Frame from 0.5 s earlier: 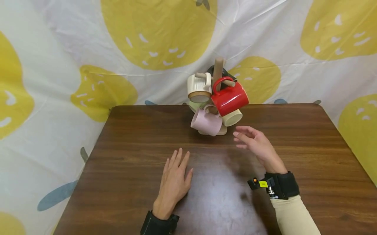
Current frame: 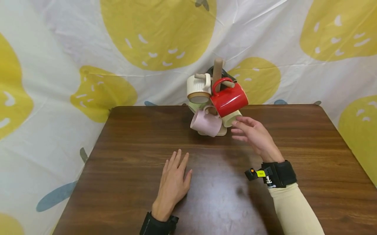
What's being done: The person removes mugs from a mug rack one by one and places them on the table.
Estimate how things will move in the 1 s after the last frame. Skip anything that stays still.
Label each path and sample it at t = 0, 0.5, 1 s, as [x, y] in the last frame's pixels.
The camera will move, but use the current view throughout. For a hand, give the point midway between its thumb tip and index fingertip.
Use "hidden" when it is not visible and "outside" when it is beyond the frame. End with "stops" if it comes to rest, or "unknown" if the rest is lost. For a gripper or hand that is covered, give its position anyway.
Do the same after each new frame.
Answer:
right hand: [228, 120] [226, 113] [224, 106]

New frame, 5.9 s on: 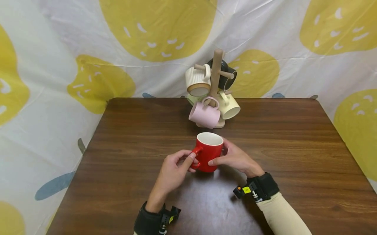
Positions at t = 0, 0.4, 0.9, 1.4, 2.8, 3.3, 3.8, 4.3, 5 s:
red mug: [209, 152] [206, 154] [200, 151] [187, 145] [122, 146] [120, 150] stops
left hand: [193, 154] [193, 158] [187, 158] [177, 156] [116, 156] [113, 161] [115, 164] [114, 165] [115, 157]

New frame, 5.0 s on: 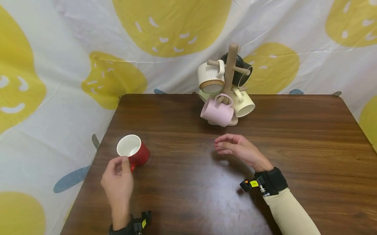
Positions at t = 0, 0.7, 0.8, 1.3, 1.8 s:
left hand: [128, 154] [145, 155] [147, 155] [155, 157] [158, 158]
right hand: [213, 141] [218, 123] [219, 123] [220, 115] [222, 111]

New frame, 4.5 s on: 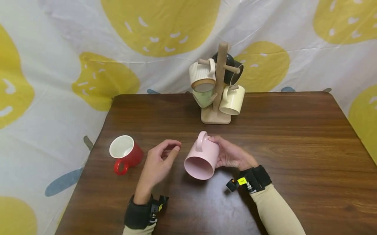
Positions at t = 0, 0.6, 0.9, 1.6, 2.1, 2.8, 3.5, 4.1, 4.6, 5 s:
pink mug: [201, 159] [211, 169] [214, 174] [214, 158] [201, 142] [175, 136] [163, 138] [161, 140] [160, 142] [161, 143]
left hand: [178, 144] [201, 148] [201, 154] [190, 150] [179, 147] [161, 146] [152, 148] [151, 149] [151, 152] [153, 156]
right hand: [202, 141] [202, 150] [202, 154] unknown

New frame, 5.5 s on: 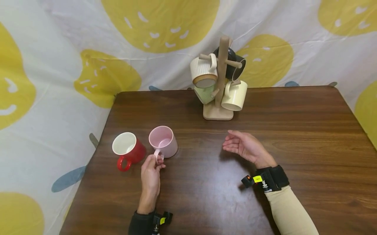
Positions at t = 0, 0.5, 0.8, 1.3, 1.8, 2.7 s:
left hand: [158, 155] [157, 153] [155, 155] [168, 156] [176, 157] [180, 159]
right hand: [222, 134] [223, 132] [224, 130] [229, 121] [230, 113] [229, 102]

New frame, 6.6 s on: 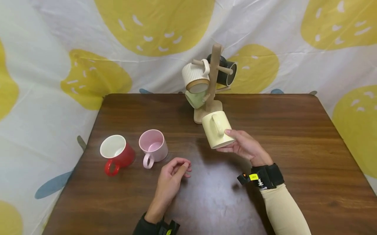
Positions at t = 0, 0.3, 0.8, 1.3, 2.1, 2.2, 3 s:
pale yellow mug: hidden [217, 133] [215, 136] [212, 140] [209, 144] stops

